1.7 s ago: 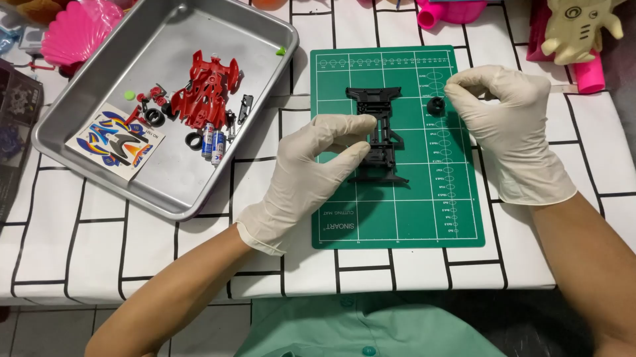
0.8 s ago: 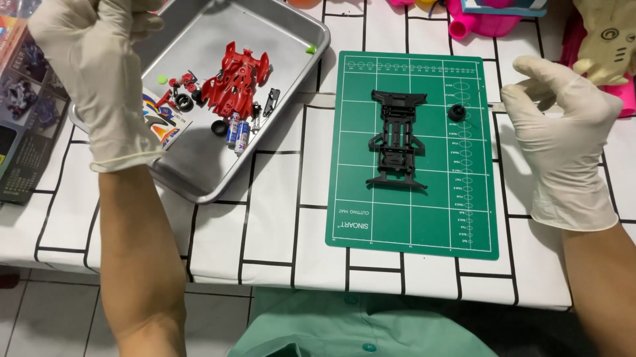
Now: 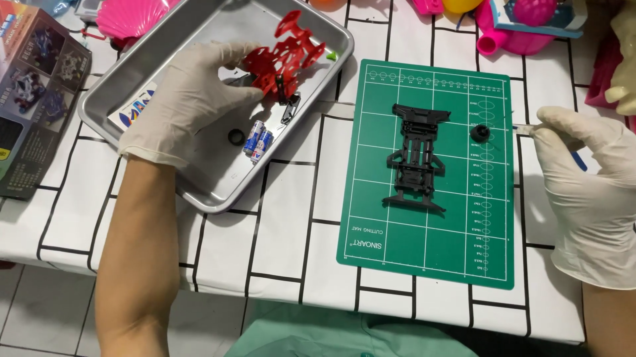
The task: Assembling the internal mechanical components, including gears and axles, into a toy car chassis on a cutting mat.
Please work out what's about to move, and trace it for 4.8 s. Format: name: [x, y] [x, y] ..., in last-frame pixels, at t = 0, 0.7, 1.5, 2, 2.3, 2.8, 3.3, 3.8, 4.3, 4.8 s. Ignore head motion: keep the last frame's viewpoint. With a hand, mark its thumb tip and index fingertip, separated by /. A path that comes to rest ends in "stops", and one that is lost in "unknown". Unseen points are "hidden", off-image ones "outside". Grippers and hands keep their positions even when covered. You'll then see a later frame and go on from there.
red toy car body shell: [282, 58] [251, 34] stops
thin metal axle: hidden hidden hidden [426, 167] hidden hidden hidden hidden [439, 188] [435, 191]
black plastic wheel hub: [225, 112] [225, 112] [225, 112] [225, 112] [225, 112] [222, 114] [219, 116] [440, 177] [441, 186] [440, 190]
left hand: [258, 97]/[268, 54] [242, 59]/[227, 29] [223, 78]/[218, 13] [411, 152]/[419, 147] [444, 192]/[451, 188] [269, 95]/[281, 92] [207, 130]/[235, 115] [423, 191]/[439, 163] [420, 193]/[433, 166] [424, 198]/[435, 174]
right hand: [542, 124]/[550, 112] [539, 123]/[540, 115] [530, 124]/[539, 119] [465, 185]/[471, 166] [432, 205]/[444, 185] [480, 173]/[472, 163] [477, 172]/[476, 165] [480, 174]/[475, 166] [449, 198]/[445, 187] [447, 200]/[442, 188]

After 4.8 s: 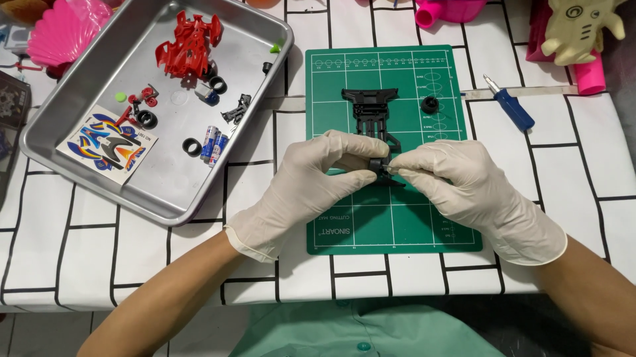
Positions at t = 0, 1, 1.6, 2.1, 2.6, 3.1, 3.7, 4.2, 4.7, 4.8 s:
left hand: [376, 177]/[380, 152] [376, 177]/[380, 152] [378, 182]/[382, 154] [380, 183]/[382, 162] [379, 188]/[381, 159] [380, 188]/[382, 157] [381, 191]/[383, 157] [379, 186]/[390, 162] [381, 189]/[382, 155] [381, 188]/[382, 155]
right hand: [400, 176]/[394, 165] [398, 178]/[395, 168] [401, 177]/[392, 171] [403, 179]/[391, 185] [401, 182]/[391, 174] [403, 173]/[398, 167] [404, 174]/[399, 169] [406, 181]/[397, 179] [403, 177]/[400, 171] [404, 171]/[401, 171]

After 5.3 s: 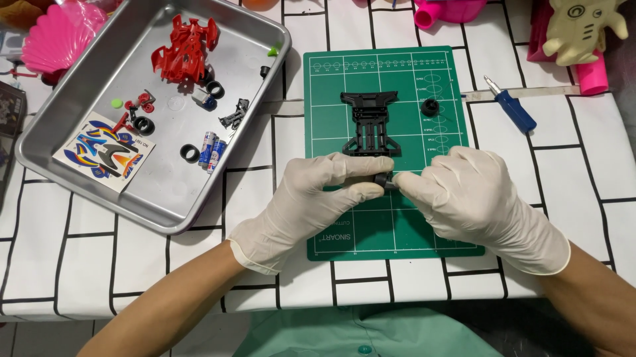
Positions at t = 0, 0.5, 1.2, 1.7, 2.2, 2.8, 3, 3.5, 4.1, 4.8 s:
left hand: [381, 194]/[383, 164] [381, 196]/[382, 165] [382, 198]/[382, 165] [382, 199]/[384, 167] [381, 200]/[383, 166] [382, 197]/[380, 169] [381, 196]/[376, 175] [383, 205]/[383, 170] [384, 202]/[389, 180] [384, 204]/[373, 175]
right hand: [417, 170]/[406, 177] [403, 187]/[395, 179] [404, 176]/[397, 178] [399, 190]/[395, 182] [402, 191]/[396, 184] [412, 173]/[407, 182] [415, 174]/[403, 180] [395, 188]/[392, 182] [399, 192]/[391, 185] [399, 193]/[395, 186]

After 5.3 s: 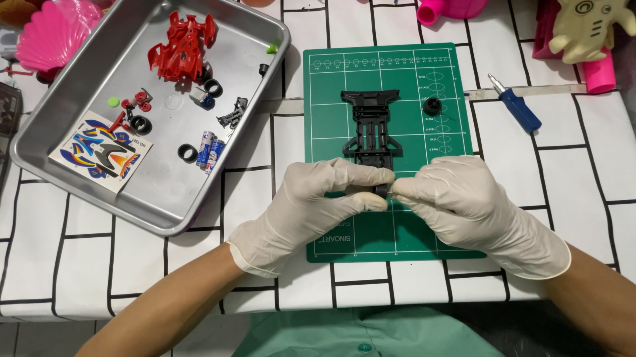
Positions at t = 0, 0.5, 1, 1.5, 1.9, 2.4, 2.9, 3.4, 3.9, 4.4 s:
black plastic wheel hub: [382, 190] [380, 196] [380, 187] [394, 174] [404, 164] [415, 147] [419, 141] [407, 156] [398, 169] [398, 176]
black rubber tire: [187, 153] [187, 153] [187, 153] [187, 153] [189, 153] [190, 153] [229, 106] [377, 150] [384, 168] [388, 176]
left hand: [383, 214]/[387, 175] [381, 212]/[385, 182] [382, 198]/[387, 170] [383, 200]/[398, 176] [226, 110]/[231, 88] [195, 173]/[195, 153] [227, 121]/[243, 84] [376, 161]/[384, 133] [382, 180]/[386, 148] [386, 192]/[387, 159]
right hand: [397, 195]/[395, 191] [395, 199]/[390, 192] [397, 195]/[393, 184] [397, 192]/[395, 184] [413, 177]/[409, 163] [421, 156]/[416, 155] [424, 153]/[416, 146] [413, 164]/[409, 156] [403, 171]/[400, 165] [400, 178]/[400, 169]

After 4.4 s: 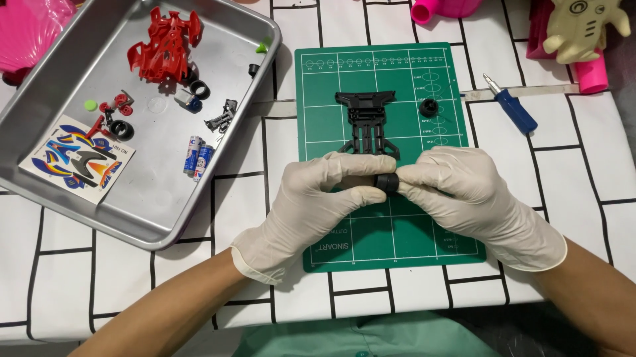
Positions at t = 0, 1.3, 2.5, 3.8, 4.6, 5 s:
black rubber tire: [386, 182] [387, 191] [388, 195] stops
left hand: [383, 199]/[385, 165] [384, 211]/[378, 179] [385, 219]/[377, 189] [388, 218]/[382, 188] [388, 217]/[384, 184] [389, 214]/[389, 180]
right hand: [397, 184]/[397, 175] [396, 190]/[396, 186] [399, 195]/[398, 191] stops

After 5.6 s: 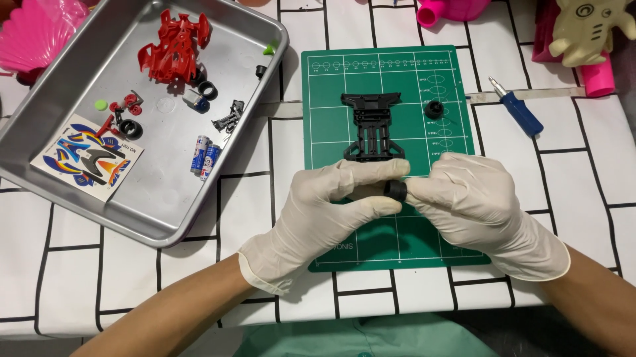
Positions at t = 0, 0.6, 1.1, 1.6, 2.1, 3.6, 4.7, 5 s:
black rubber tire: [396, 189] [395, 195] [395, 197] [395, 198] [396, 200] [398, 202] [398, 191] [396, 196]
left hand: [398, 212]/[396, 166] [395, 214]/[392, 178] [395, 215]/[391, 181] [395, 221]/[392, 180] [396, 220]/[394, 184] [395, 224]/[392, 190] [394, 209]/[389, 179] [393, 215]/[389, 186]

